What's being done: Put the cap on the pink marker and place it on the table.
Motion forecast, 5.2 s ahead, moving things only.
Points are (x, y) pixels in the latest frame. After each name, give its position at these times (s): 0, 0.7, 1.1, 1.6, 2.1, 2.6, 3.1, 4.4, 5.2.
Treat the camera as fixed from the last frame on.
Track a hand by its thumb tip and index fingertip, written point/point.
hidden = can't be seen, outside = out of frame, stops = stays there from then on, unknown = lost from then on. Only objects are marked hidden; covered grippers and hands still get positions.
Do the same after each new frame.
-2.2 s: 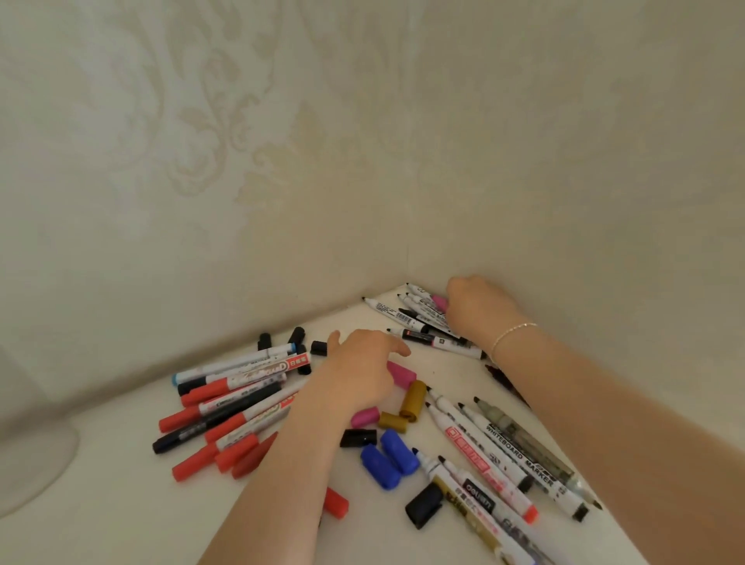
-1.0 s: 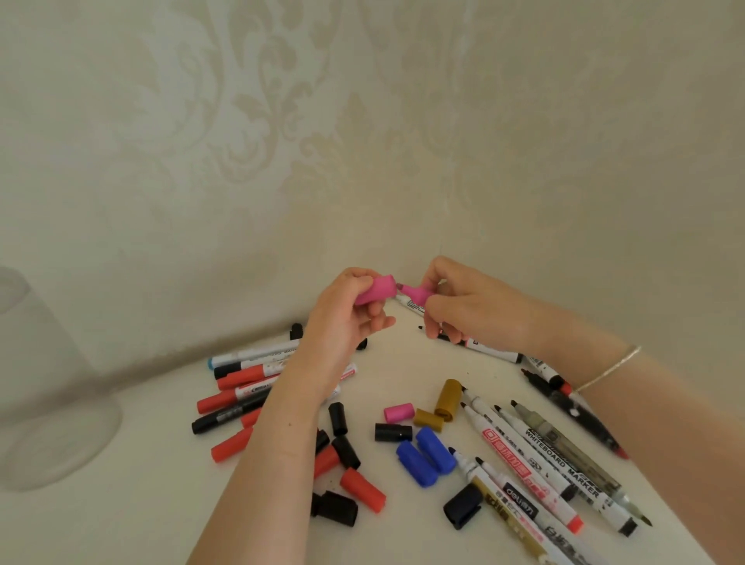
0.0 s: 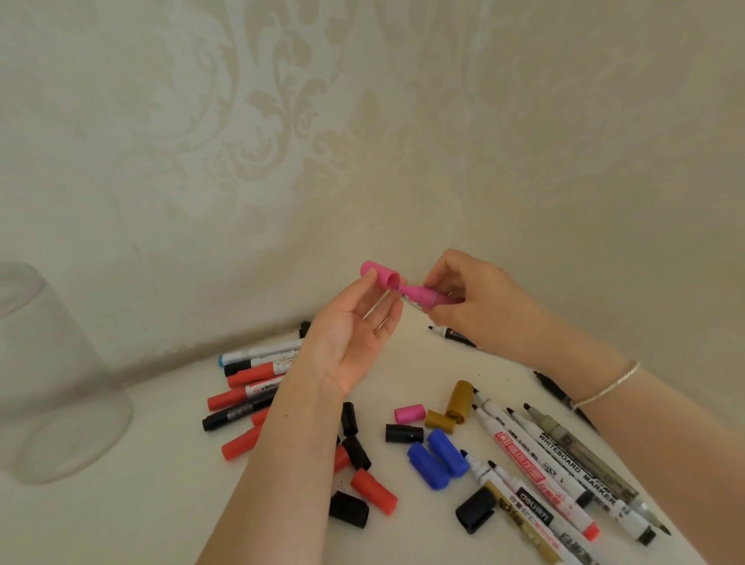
pink marker: (438, 301) (430, 302) (420, 328) (483, 290) (483, 267) (484, 259) (490, 237) (407, 270) (373, 318)
large pink cap: (380, 275) (393, 307) (394, 325) (497, 247) (530, 232) (531, 221) (544, 196) (424, 238) (411, 304)
small pink cap: (410, 414) (410, 414) (410, 414) (412, 413) (413, 317) (410, 316) (398, 294) (388, 316) hidden
left hand: (382, 272)/(391, 271) (405, 320)/(405, 299) (410, 338)/(409, 315) (423, 412)/(412, 400) (422, 329)/(426, 298) (417, 335)/(423, 312) (401, 288)/(414, 291) (393, 296)/(392, 307) (362, 322)/(366, 321)
right hand: (431, 307)/(423, 290) (428, 302)/(411, 287) (417, 324)/(384, 302) (486, 206)/(485, 266) (527, 205)/(511, 238) (530, 192)/(512, 231) (539, 167)/(518, 215) (411, 202)/(411, 256) (461, 298)/(458, 312)

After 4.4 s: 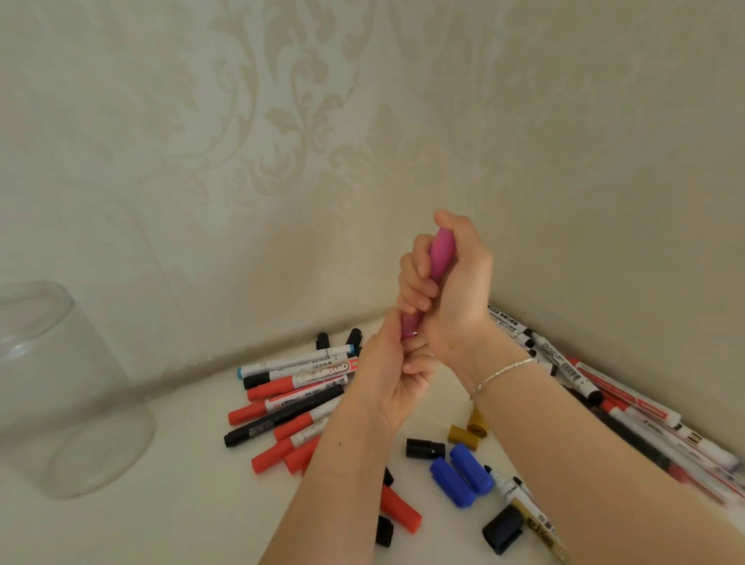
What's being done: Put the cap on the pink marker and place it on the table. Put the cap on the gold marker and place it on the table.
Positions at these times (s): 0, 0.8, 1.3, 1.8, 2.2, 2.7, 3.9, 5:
pink marker: (427, 283) (392, 331) (334, 345) (333, 351) stops
large pink cap: (442, 249) (430, 316) (366, 334) (369, 339) stops
small pink cap: (409, 330) hidden hidden (293, 364) stops
gold marker: (622, 484) (622, 484) (622, 484) (622, 484) (622, 484) outside (561, 369) (494, 366)
large gold cap: (478, 422) (478, 422) (478, 422) (478, 422) (478, 422) (486, 424) (473, 349) (454, 355)
left hand: (412, 308)/(412, 321) (381, 335)/(385, 333) (323, 345)/(324, 332) (486, 371)/(476, 362) (497, 379)/(474, 362) (495, 401)/(467, 384) (473, 353)/(486, 329) (442, 328)/(448, 321)
right hand: (431, 216)/(433, 270) (480, 309)/(478, 323) (455, 409)/(473, 385) (514, 345)/(516, 347) (602, 366)/(601, 373) (593, 466)/(612, 452) (513, 339)/(502, 333) (447, 355)/(445, 346)

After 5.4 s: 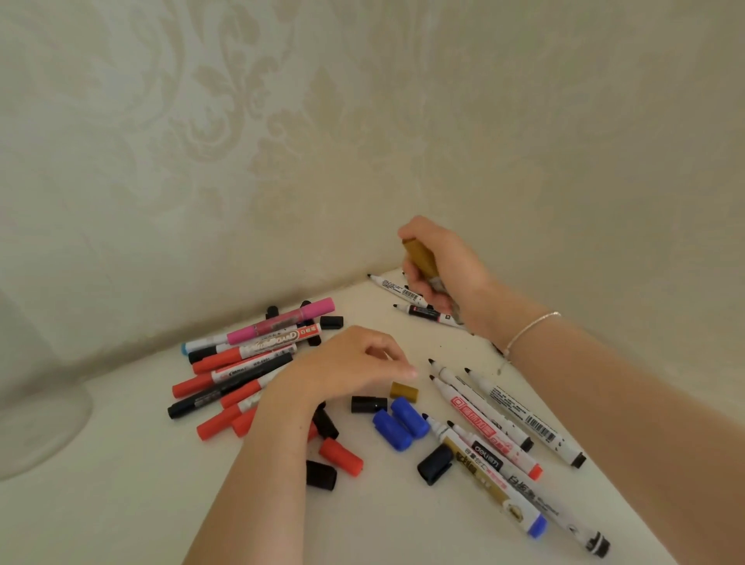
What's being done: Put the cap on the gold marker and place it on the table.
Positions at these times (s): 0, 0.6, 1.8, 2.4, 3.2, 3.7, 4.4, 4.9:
gold marker: (436, 283) (456, 245) (469, 216) (412, 258) (381, 274) (411, 278) (338, 339) (343, 333)
large gold cap: (420, 257) (473, 202) (510, 174) (444, 210) (395, 229) (430, 252) (367, 331) (373, 326)
small gold cap: (404, 393) (402, 357) (387, 293) (384, 306) hidden hidden hidden hidden
blue marker with white and gold barrel: (595, 376) (595, 376) (595, 376) (595, 376) (595, 376) (595, 376) (595, 376) (589, 390)
left hand: (423, 371)/(416, 373) (410, 357)/(406, 353) (390, 282)/(401, 290) (398, 280)/(410, 294) (379, 297)/(381, 302) (397, 294)/(407, 281) (331, 335)/(337, 317) (337, 326)/(340, 311)
right hand: (397, 232)/(413, 274) (479, 154)/(459, 217) (509, 147)/(492, 198) (442, 183)/(431, 221) (387, 205)/(382, 236) (440, 222)/(420, 240) (622, 352)/(604, 342) (586, 356)/(579, 351)

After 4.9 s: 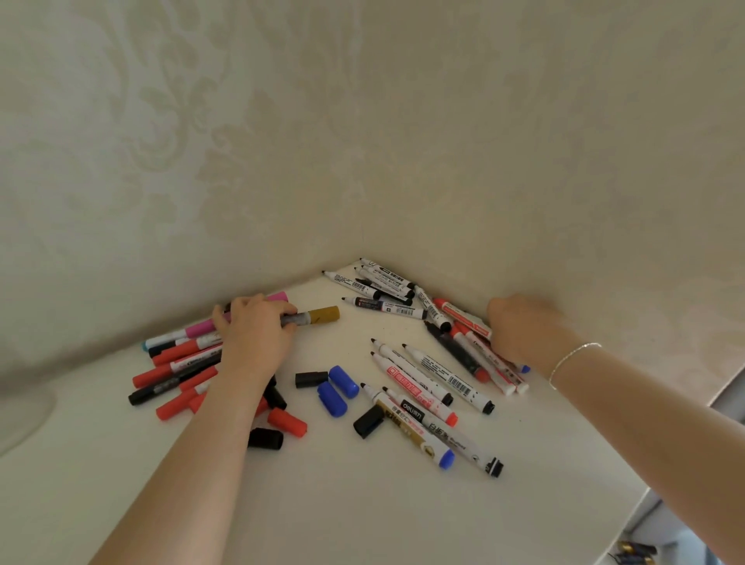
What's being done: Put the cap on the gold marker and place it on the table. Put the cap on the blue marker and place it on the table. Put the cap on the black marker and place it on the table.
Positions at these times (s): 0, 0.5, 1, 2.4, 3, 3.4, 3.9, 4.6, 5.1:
gold marker: (291, 319) (299, 317) (258, 311) stops
blue marker with white and gold barrel: (503, 353) (468, 308) (395, 297) (314, 292) (297, 295) (239, 283) (241, 304) (169, 316) (169, 316)
blue cap: (343, 381) (343, 381) (345, 379) (291, 299) (281, 299) (220, 301) (222, 319) (206, 322) (193, 324)
white marker with black label: (384, 306) (384, 306) (384, 306) (384, 306) (384, 306) (384, 306) (384, 306) (368, 294) (355, 284)
small black cap: (268, 375) (268, 375) (268, 375) (268, 375) (268, 375) (268, 375) (268, 375) (268, 375) (289, 350)
left hand: (288, 315)/(292, 303) (318, 316)/(324, 308) (352, 378)/(362, 368) (305, 286)/(319, 298) (316, 286)/(312, 304) (259, 290)/(249, 290) (241, 316)/(244, 307) (269, 320)/(279, 320) (296, 343)/(289, 328)
right hand: (500, 324)/(496, 322) (471, 316)/(472, 311) (386, 301)/(385, 304) (326, 304)/(313, 293) (309, 312)/(314, 304) (390, 261)/(375, 233) (419, 280)/(397, 278) (378, 299)/(377, 295) (352, 282)/(344, 280)

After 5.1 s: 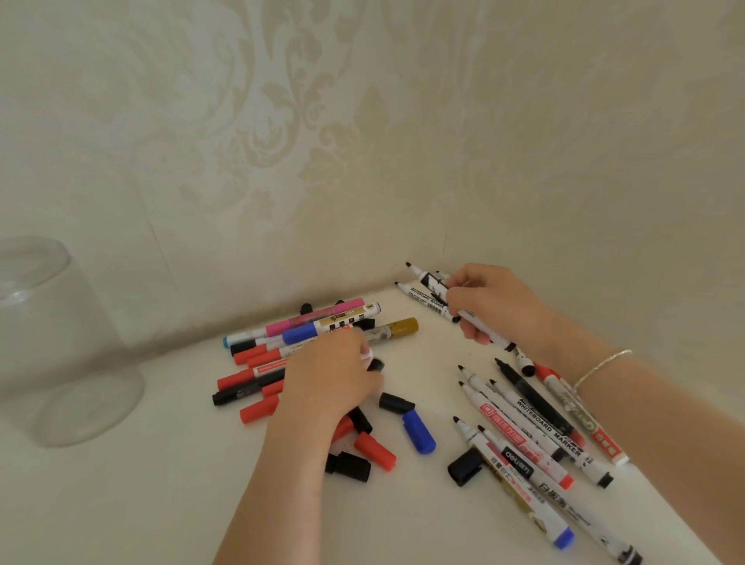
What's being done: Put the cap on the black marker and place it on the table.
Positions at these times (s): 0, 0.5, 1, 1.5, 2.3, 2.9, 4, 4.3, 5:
white marker with black label: (456, 306) (438, 308) (437, 306) (433, 310) (441, 309) (436, 302) (362, 319) (363, 321) (324, 340)
small black cap: (374, 367) (377, 300) (370, 298) (377, 300) (395, 311) (401, 312) (326, 325) (321, 330) (310, 344)
white marker with black tip and print: (427, 301) (427, 301) (427, 301) (427, 301) (427, 301) (427, 301) (427, 301) (397, 283) (476, 326)
left hand: (381, 361)/(373, 343) (388, 310)/(382, 292) (380, 306)/(375, 289) (377, 296)/(394, 293) (393, 309)/(400, 303) (407, 314)/(408, 305) (329, 323)/(334, 308) (344, 325)/(343, 319) (394, 383)/(415, 375)
right hand: (453, 303)/(443, 300) (442, 318)/(412, 295) (438, 309)/(406, 292) (435, 314)/(402, 296) (429, 305)/(413, 297) (430, 309)/(416, 304) (443, 304)/(438, 300) (427, 299)/(433, 305) (435, 295)/(430, 295)

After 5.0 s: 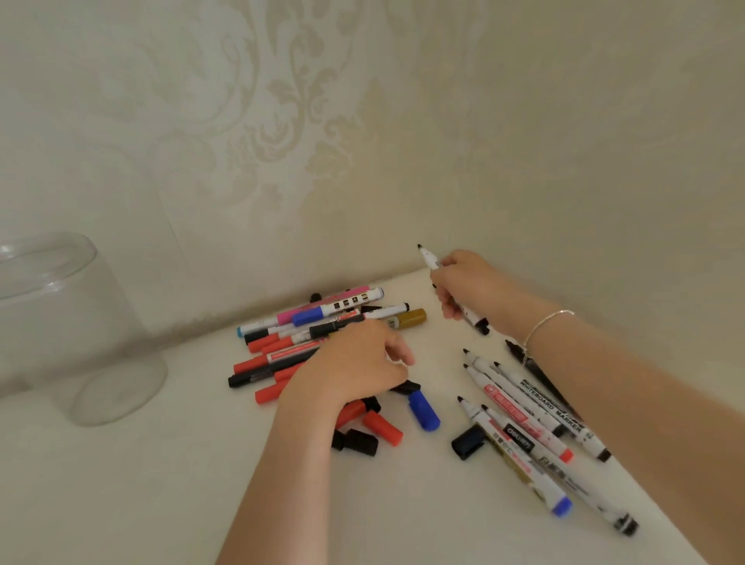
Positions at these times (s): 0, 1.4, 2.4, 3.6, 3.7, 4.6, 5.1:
white marker with black tip and print: (454, 289) (426, 287) (429, 280) (427, 277) (422, 279) (434, 289) (449, 322)
glossy black cap: (404, 387) (387, 275) (398, 288) (393, 282) (390, 284) (407, 280) (411, 297)
left hand: (400, 365)/(420, 357) (388, 276)/(389, 266) (396, 291)/(399, 269) (401, 279)/(416, 277) (400, 280)/(413, 281) (405, 278)/(417, 275) (422, 302)/(433, 301)
right hand: (439, 281)/(434, 281) (422, 288)/(414, 304) (437, 288)/(434, 290) (415, 293)/(429, 292) (406, 299)/(425, 298) (425, 309)/(412, 287) (436, 320)/(422, 305)

